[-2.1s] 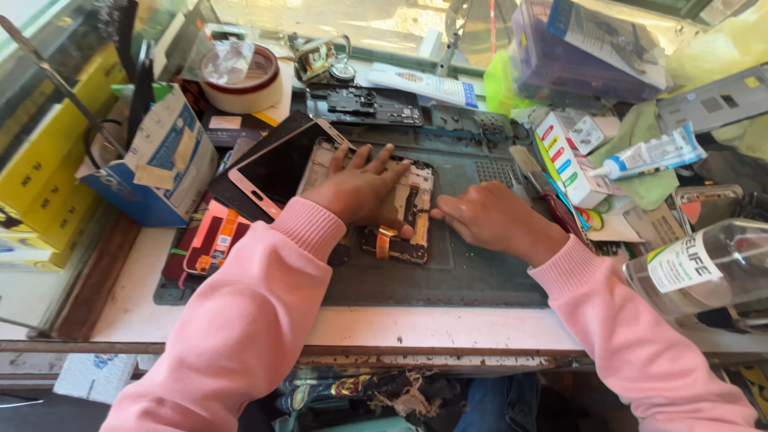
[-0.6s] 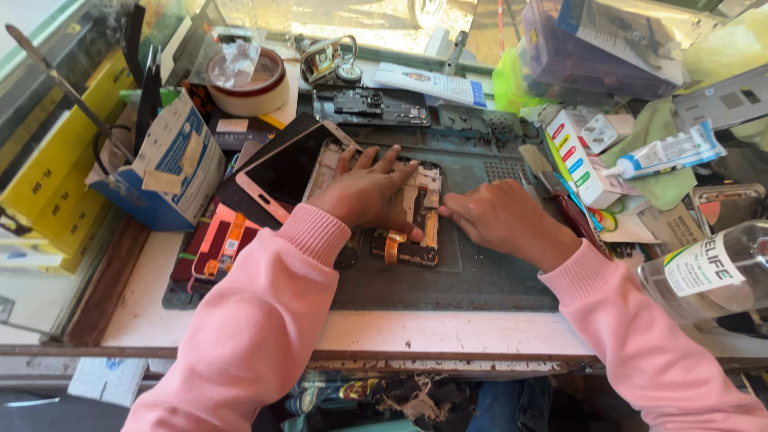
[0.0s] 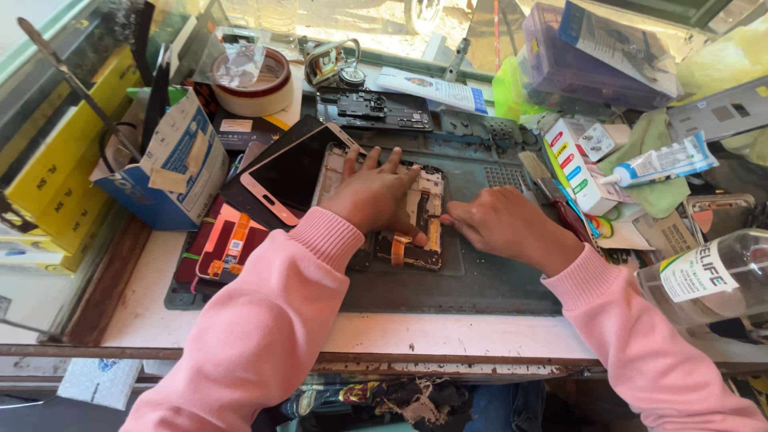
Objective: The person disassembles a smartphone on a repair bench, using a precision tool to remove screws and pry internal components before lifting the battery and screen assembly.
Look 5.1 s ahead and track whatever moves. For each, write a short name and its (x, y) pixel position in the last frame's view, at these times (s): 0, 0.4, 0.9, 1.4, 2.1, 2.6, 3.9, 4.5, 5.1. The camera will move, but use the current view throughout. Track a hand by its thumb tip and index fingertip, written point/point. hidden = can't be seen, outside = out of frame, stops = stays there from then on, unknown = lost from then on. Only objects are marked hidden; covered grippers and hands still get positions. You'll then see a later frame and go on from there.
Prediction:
thin dark metal precision tool: (437, 217) (440, 213) (439, 216) (455, 202) (446, 217) (445, 222) (471, 179) (483, 167) (479, 168)
left hand: (420, 252)/(417, 166) (422, 252)/(417, 165) (420, 253)/(417, 168) (423, 252)/(416, 167) (423, 253)/(417, 167) (425, 252)/(419, 166) (446, 184)/(434, 188) (483, 242)/(469, 245) (471, 257)/(472, 257)
right hand: (449, 222)/(465, 222) (453, 221)/(459, 220) (451, 220)/(466, 218) (464, 207)/(467, 199) (463, 224)/(454, 215) (464, 231)/(454, 222) (477, 188)/(481, 190) (489, 174)/(495, 179) (485, 177)/(491, 179)

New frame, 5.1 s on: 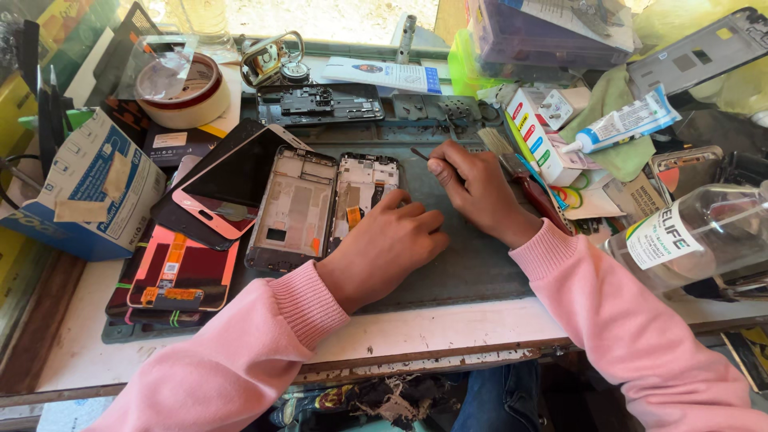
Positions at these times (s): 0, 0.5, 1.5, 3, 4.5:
thin dark metal precision tool: (422, 155) (424, 159) (403, 201) (398, 189) hidden
left hand: (421, 250)/(422, 250) (428, 243)/(426, 245) (368, 246)/(358, 169) (376, 229)/(368, 158) (373, 229)/(367, 167)
right hand: (429, 164)/(437, 164) (431, 168)/(439, 167) (414, 204)/(429, 202) (420, 192)/(421, 189) (423, 201)/(378, 186)

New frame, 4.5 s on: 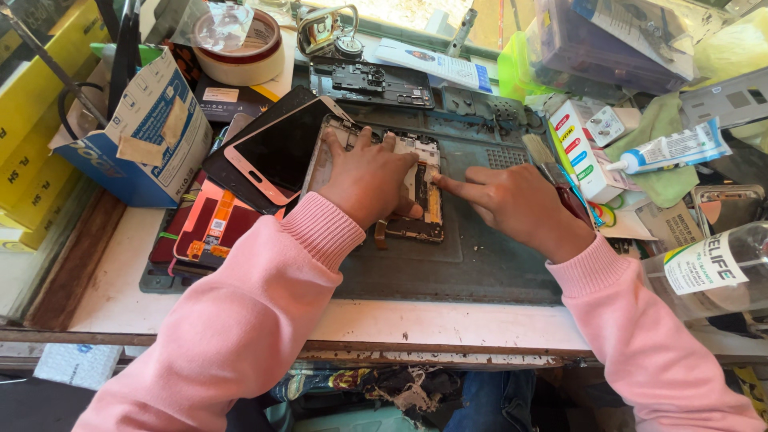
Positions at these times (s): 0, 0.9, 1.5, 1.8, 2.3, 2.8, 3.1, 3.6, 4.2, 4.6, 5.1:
left hand: (415, 219)/(417, 156) (416, 219)/(416, 159) (416, 219)/(418, 161) (415, 221)/(417, 164) (417, 215)/(411, 164) (417, 215)/(408, 168) (416, 213)/(410, 165) (415, 213)/(405, 171) (416, 215)/(411, 164) stops

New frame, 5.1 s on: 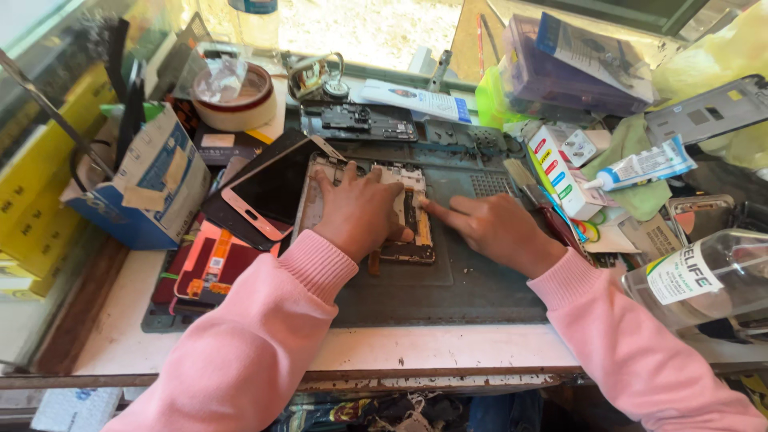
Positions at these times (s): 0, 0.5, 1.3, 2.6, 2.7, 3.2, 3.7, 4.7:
left hand: (405, 242)/(400, 191) (405, 244)/(397, 196) (403, 239)/(403, 185) (436, 196)/(421, 193) (436, 193)/(427, 192) (473, 261)/(460, 253) (447, 258)/(459, 260) (395, 197)/(382, 190)
right hand: (461, 221)/(421, 201) (465, 232)/(419, 211) (474, 209)/(441, 183) (463, 212)/(439, 184) (462, 209)/(439, 181) (477, 190)/(460, 158) (472, 195)/(454, 163) (437, 201)/(449, 202)

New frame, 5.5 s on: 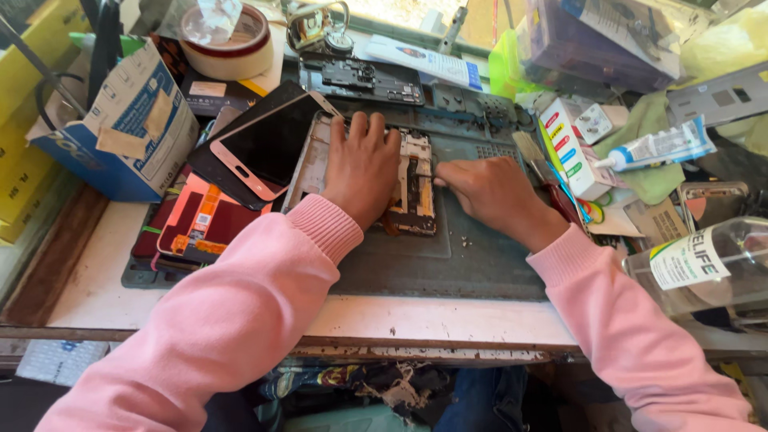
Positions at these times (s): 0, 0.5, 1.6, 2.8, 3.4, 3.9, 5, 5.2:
thin dark metal precision tool: (431, 178) (434, 188) (434, 191) (436, 187) (438, 187) (435, 194) stops
right hand: (444, 183)/(449, 181) (456, 190)/(448, 188) (453, 194)/(446, 189) (460, 192)/(450, 190) (463, 191)/(450, 183) (460, 198)/(448, 190) stops

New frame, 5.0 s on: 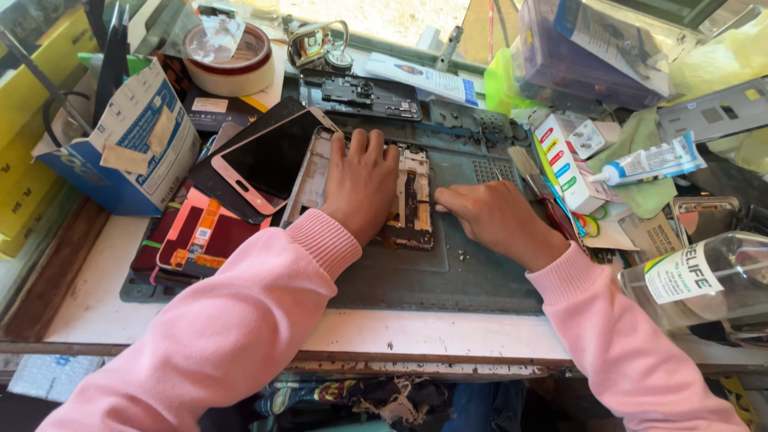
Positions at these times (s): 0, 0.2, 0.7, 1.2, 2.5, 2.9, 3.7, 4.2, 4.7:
thin dark metal precision tool: (432, 205) (434, 206) (459, 163) (459, 160) (460, 162) (459, 165) (453, 175) (472, 157) (455, 168)
left hand: (384, 172)/(385, 157) (384, 170)/(385, 155) (422, 211)/(416, 201) (408, 208)/(414, 205) (455, 245)/(451, 241) (466, 233)/(448, 213) (442, 168)/(438, 165) (451, 190)/(444, 188) (452, 217)/(452, 217)
right hand: (451, 208)/(448, 203) (454, 211)/(449, 204) (464, 173)/(473, 174) (464, 172)/(474, 173) (467, 172)/(476, 173) (465, 176)/(474, 177) (458, 185)/(468, 182) (475, 169)/(486, 173) (463, 178)/(468, 174)

